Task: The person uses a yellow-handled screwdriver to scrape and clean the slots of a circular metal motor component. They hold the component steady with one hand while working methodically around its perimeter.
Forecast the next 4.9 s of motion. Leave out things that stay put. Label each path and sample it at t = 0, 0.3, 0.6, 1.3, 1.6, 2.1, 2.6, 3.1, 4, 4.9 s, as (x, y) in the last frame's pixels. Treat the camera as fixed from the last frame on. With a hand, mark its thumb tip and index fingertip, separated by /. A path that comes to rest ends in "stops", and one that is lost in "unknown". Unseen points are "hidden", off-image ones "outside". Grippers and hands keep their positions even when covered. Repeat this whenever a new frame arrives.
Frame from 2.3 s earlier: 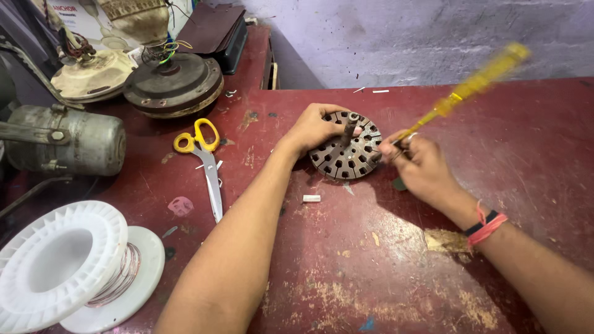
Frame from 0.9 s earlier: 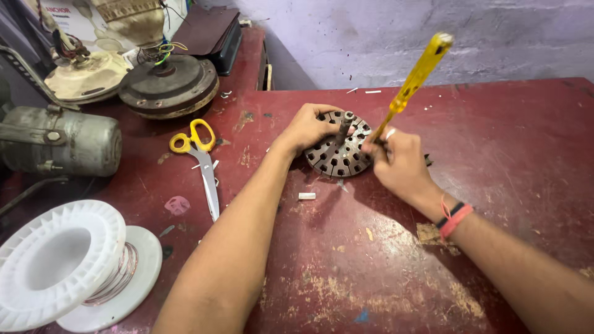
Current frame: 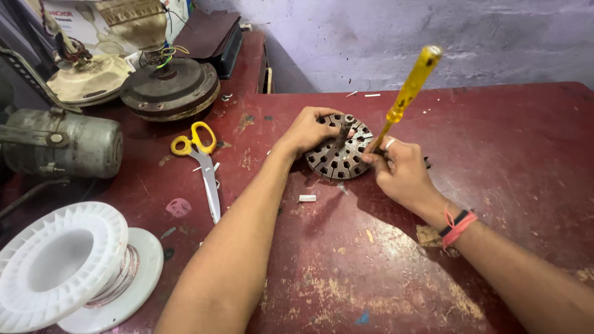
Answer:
yellow-handled screwdriver: (398, 109) (412, 110) (415, 111) (409, 114) (409, 109) (401, 109) (410, 110) (406, 112) (408, 113) (391, 110)

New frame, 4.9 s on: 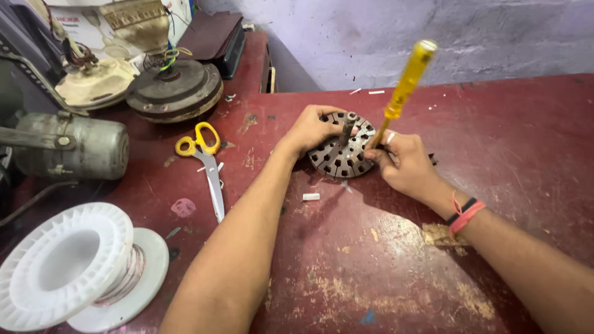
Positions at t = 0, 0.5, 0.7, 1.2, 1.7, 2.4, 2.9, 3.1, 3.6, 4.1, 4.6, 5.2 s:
yellow-handled screwdriver: (395, 106) (409, 113) (399, 105) (413, 108) (402, 108) (468, 133) (456, 149) (458, 158) (449, 202) stops
right hand: (377, 153)/(371, 151) (380, 154)/(374, 153) (376, 151)/(372, 149) (377, 153)/(373, 152) (377, 155)/(373, 153) (388, 145)/(382, 144) (383, 168)/(378, 163) (383, 166)/(381, 162) (379, 174)/(384, 172) (376, 175)/(384, 175) stops

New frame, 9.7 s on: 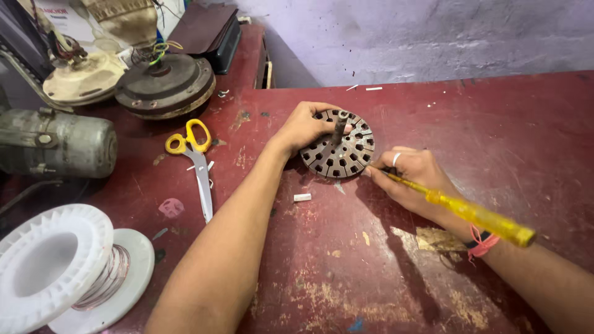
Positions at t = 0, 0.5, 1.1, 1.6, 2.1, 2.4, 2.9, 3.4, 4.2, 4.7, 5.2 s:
yellow-handled screwdriver: (442, 199) (457, 206) (479, 181) (457, 134) (431, 104) (417, 97) (398, 85) (390, 89) (374, 91) (373, 107) (377, 92)
right hand: (370, 171)/(378, 170) (386, 163)/(388, 156) (393, 167)/(390, 160) (380, 157)/(371, 152) (369, 150)/(370, 152) (367, 152)/(371, 154) (363, 152)/(364, 152) (362, 154)/(362, 148) (360, 154)/(362, 152) (366, 161)/(368, 158) (359, 152)/(360, 150)

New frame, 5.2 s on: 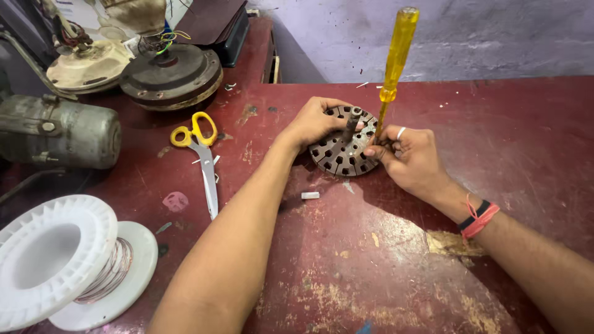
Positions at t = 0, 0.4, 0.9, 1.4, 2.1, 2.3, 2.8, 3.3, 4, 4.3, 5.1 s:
yellow-handled screwdriver: (390, 88) (388, 87) (390, 94) (383, 88) (373, 91) (381, 95) (379, 90) (384, 94) (391, 86) (449, 75) (445, 114)
right hand: (369, 148)/(370, 146) (369, 148)/(371, 147) (370, 152)/(376, 151) (370, 147)/(376, 148) (370, 150)/(379, 148) (373, 151)/(379, 151) (372, 148)/(380, 150) (371, 151)/(381, 152) (371, 148)/(377, 149) (388, 135)/(386, 132) (392, 157)/(382, 166)

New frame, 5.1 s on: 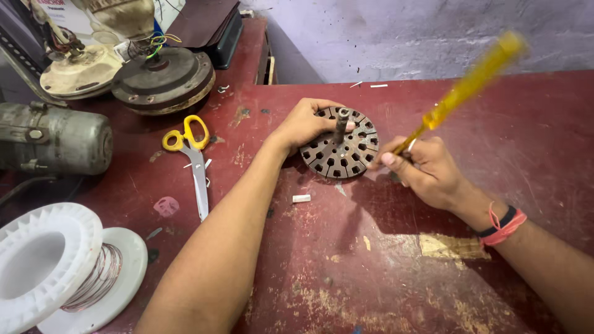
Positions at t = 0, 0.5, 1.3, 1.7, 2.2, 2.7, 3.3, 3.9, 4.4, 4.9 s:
yellow-handled screwdriver: (439, 113) (428, 100) (477, 84) (485, 84) (477, 101) (441, 103) (461, 171) (458, 198) (449, 208) (445, 207)
right hand: (386, 158)/(376, 168) (388, 149)/(377, 156) (411, 119)/(406, 128) (414, 120)/(411, 128) (395, 138)/(393, 138) (376, 150)/(374, 149) (380, 168)/(383, 163) (380, 172)/(392, 176) stops

